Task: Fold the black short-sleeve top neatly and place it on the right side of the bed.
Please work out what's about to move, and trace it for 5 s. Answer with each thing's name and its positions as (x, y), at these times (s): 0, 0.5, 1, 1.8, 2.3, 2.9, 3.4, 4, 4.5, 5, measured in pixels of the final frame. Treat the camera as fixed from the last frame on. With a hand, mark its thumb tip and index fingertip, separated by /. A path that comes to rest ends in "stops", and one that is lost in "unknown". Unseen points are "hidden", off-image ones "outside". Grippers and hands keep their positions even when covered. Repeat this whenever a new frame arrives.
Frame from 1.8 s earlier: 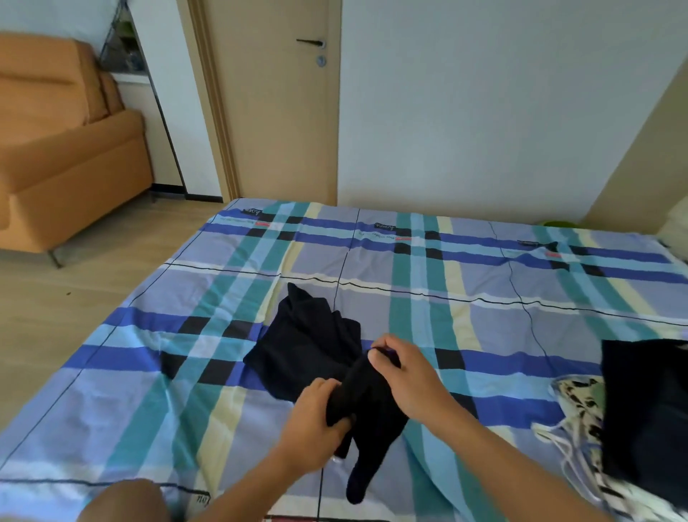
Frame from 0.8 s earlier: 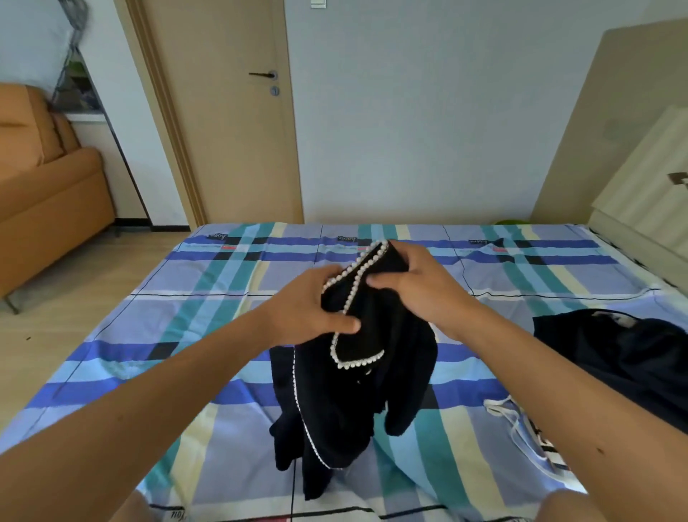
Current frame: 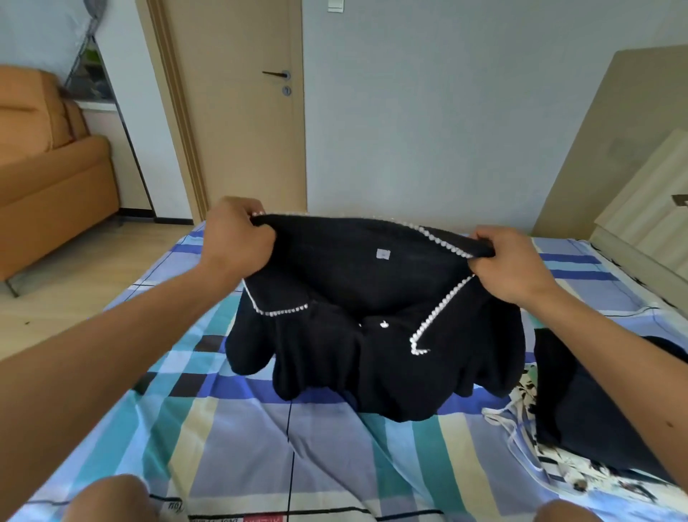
black short-sleeve top with white-trimmed collar: (371, 328) (375, 330) (366, 301) (365, 281) (346, 381) (339, 426) stops
left hand: (259, 235)/(256, 239) (240, 248)/(238, 256) (229, 203)/(274, 148) (155, 31)/(162, 83) (286, 231)/(272, 241) (281, 473)/(259, 446) (222, 478)/(233, 457) (335, 459)/(332, 415) (368, 481)/(364, 443) (410, 430)/(405, 396)
right hand: (479, 258)/(470, 261) (481, 242)/(485, 237) (524, 192)/(499, 169) (591, 44)/(565, 95) (423, 244)/(425, 255) (401, 475)/(432, 441) (435, 498)/(447, 468) (438, 412)/(460, 409) (446, 374)/(465, 356) (433, 381)/(458, 389)

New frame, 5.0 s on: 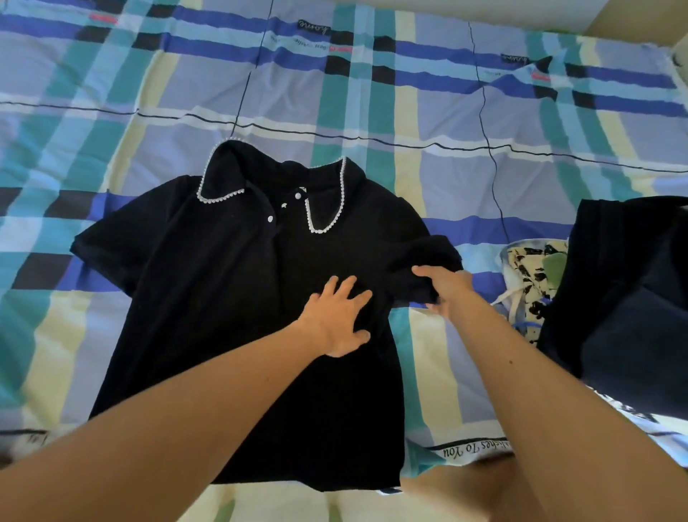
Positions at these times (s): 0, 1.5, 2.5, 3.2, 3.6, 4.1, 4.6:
black short-sleeve top with white-trimmed collar: (269, 323) (285, 321) (275, 325) (288, 314) (287, 331) (260, 383) (268, 390)
left hand: (368, 333)/(368, 286) (88, 233)/(74, 222) (232, 258)/(236, 249) (243, 221)/(236, 153) (234, 213)/(242, 197) (161, 379)/(166, 344) (207, 469)/(217, 424)
right hand: (409, 268)/(440, 272) (271, 321)/(273, 270) (313, 266)/(303, 232) (339, 232)/(336, 163) (338, 229)/(342, 219) (317, 358)/(330, 321) (342, 412)/(371, 372)

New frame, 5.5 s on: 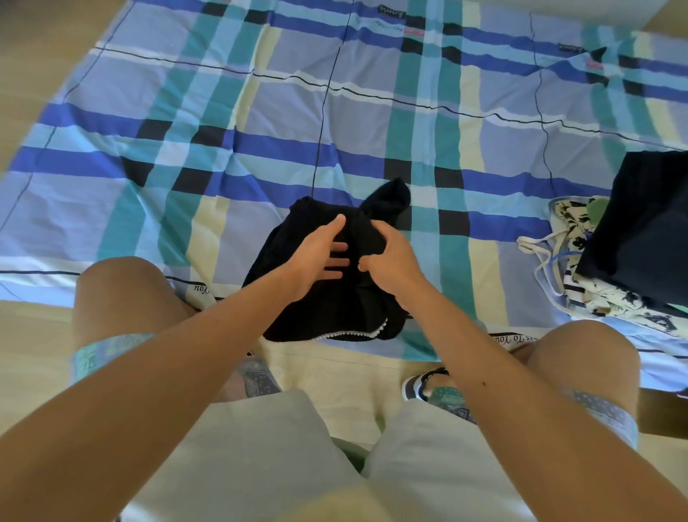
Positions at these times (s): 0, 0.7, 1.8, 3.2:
black short-sleeve top with white-trimmed collar: (335, 274) (309, 279) (315, 268) outside
left hand: (344, 218)/(348, 229) (338, 226)/(351, 194) (310, 292)/(297, 232) outside
right hand: (363, 262)/(362, 223) (338, 274)/(341, 246) (331, 288)/(333, 249) outside

